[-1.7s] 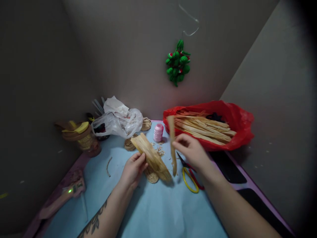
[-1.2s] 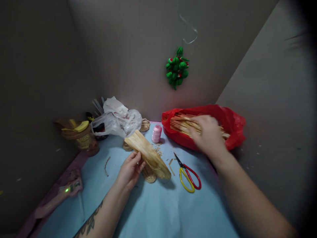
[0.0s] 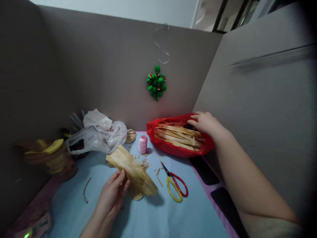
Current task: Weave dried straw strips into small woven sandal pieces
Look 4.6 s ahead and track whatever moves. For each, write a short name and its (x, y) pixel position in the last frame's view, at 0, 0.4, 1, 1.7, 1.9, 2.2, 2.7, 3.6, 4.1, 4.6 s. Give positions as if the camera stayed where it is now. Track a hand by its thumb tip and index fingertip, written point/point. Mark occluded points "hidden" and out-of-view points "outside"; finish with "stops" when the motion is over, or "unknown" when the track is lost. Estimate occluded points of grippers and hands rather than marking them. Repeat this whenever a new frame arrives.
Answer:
wide dried corn husk: (132, 171) (132, 171) (137, 177) (142, 183) (141, 180) (143, 183) (139, 180) (140, 166) (135, 192) (134, 189)
red plastic bag of husks: (180, 137) (180, 135) (179, 126) (176, 126) (175, 128) (175, 131) (178, 130) stops
left hand: (126, 172)/(125, 171) (125, 174)/(125, 171) (128, 176)/(128, 175) (134, 179)/(133, 178) (134, 178)/(132, 177) (134, 179)/(134, 176) (132, 177)/(131, 178) (134, 180)/(133, 175) (127, 174)/(130, 170) (128, 175)/(129, 169)
right hand: (191, 119)/(193, 118) (169, 150)/(169, 149) (179, 113)/(176, 115) (167, 129)/(174, 121) (167, 129)/(173, 124) (168, 131)/(172, 127) (153, 138)/(153, 138) (143, 156)/(148, 158) (133, 180)/(135, 181) (133, 176)/(134, 170)

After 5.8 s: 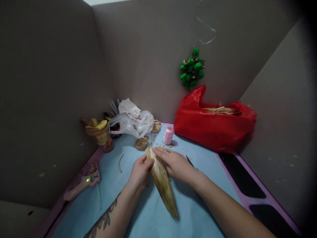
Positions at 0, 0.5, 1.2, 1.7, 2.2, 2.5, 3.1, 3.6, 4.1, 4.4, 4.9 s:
wide dried corn husk: (162, 182) (155, 163) (136, 146) (154, 162) (118, 144) (110, 145) (134, 151) (171, 142) (168, 152) (167, 151) (169, 155)
woven straw sandal sole: (161, 174) (161, 174) (161, 174) (161, 174) (161, 174) (150, 158) (132, 162) stops
left hand: (155, 160)/(157, 154) (149, 155)/(149, 149) (125, 147)/(122, 143) (145, 151)/(144, 148) (106, 146)/(102, 141) (96, 147)/(95, 141) (124, 146)/(123, 142) (172, 138)/(174, 134) (171, 134)/(171, 132) (173, 135)/(173, 132) (172, 133)/(171, 135)
right hand: (167, 160)/(156, 150) (158, 164)/(157, 151) (162, 161)/(161, 152) (187, 144)/(184, 142) (160, 160)/(156, 155) (154, 155)/(151, 157) (157, 145)/(158, 147) (181, 130)/(183, 123) (176, 134)/(174, 128) (176, 132)/(175, 134) (174, 133)/(175, 136)

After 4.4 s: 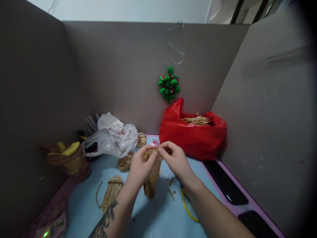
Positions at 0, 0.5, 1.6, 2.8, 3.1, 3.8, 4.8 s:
wide dried corn husk: (152, 173) (154, 178) (114, 150) (153, 180) (146, 163) (162, 182) (143, 170)
bunch of thin husk strips: hidden hidden (184, 142) (168, 153) (164, 156) (157, 188) (147, 184)
left hand: (157, 153)/(157, 149) (156, 151)/(155, 153) (92, 139)/(91, 143) (157, 154)/(155, 154) (133, 142)/(131, 144) (147, 146)/(149, 147) (149, 153)/(148, 150)
right hand: (160, 149)/(160, 152) (157, 151)/(159, 154) (199, 131)/(202, 133) (158, 154)/(159, 155) (173, 140)/(174, 140) (154, 167)/(154, 167) (155, 161)/(158, 160)

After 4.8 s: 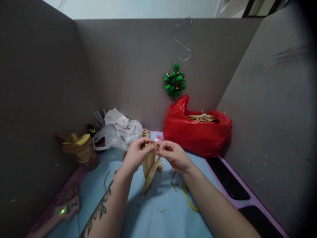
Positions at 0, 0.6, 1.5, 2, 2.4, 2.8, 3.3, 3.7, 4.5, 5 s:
wide dried corn husk: (149, 161) (150, 155) (149, 165) (155, 171) (139, 146) (127, 138) (140, 120) (151, 140) stops
bunch of thin husk strips: (152, 173) (152, 172) (158, 177) (158, 180) (169, 150) (191, 135) (197, 132) (178, 181) (152, 176) (151, 173)
left hand: (154, 146)/(153, 143) (154, 145)/(155, 137) (156, 150)/(159, 148) (157, 146)/(157, 148) (121, 134)/(119, 134) (111, 129)/(109, 128) (136, 137)/(137, 133) (164, 148)/(168, 146) (169, 151)/(169, 158) (162, 145)/(165, 147)
right hand: (160, 153)/(162, 153) (159, 157)/(160, 156) (159, 150)/(160, 148) (162, 146)/(164, 148) (186, 132)/(188, 133) (214, 127)/(217, 128) (224, 126)/(227, 127) (182, 142)/(183, 140) (167, 147)/(167, 148) (168, 151)/(164, 132)

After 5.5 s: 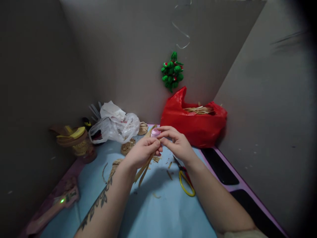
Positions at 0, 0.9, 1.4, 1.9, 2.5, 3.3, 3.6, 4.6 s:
bunch of thin husk strips: (145, 168) (137, 199) (131, 228) (98, 210) (99, 203) (132, 180) (144, 225) outside
left hand: (163, 142)/(161, 151) (165, 205)/(162, 188) outside/(139, 222) (136, 180)/(138, 175) (136, 182)/(139, 179) (137, 181)/(139, 179) (148, 180)/(150, 180) (88, 205)/(90, 202)
right hand: (161, 139)/(158, 137) (196, 208)/(185, 188) outside (168, 167)/(167, 165) (165, 149)/(166, 150) (176, 172)/(176, 175) (163, 205)/(160, 208) (166, 150)/(170, 137)

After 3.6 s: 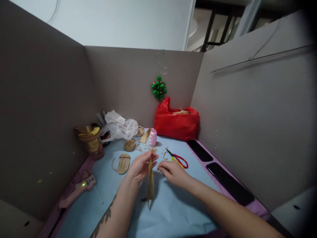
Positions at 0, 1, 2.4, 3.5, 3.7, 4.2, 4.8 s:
bunch of thin husk strips: (151, 178) (127, 171) (128, 180) (115, 199) (105, 210) (103, 209) (122, 209)
red and yellow scissors: (177, 159) (177, 159) (178, 161) (188, 154) stops
left hand: (151, 152)/(152, 153) (123, 152)/(122, 153) (122, 162)/(123, 161) (103, 179)/(105, 178) (91, 188)/(93, 188) (89, 184)/(91, 181) (111, 175)/(112, 174)
right hand: (161, 167)/(160, 171) (161, 139)/(163, 130) (172, 155)/(168, 152) (154, 140)/(156, 136) (156, 142)/(159, 139) (154, 176)/(160, 156) (150, 139)/(152, 142)

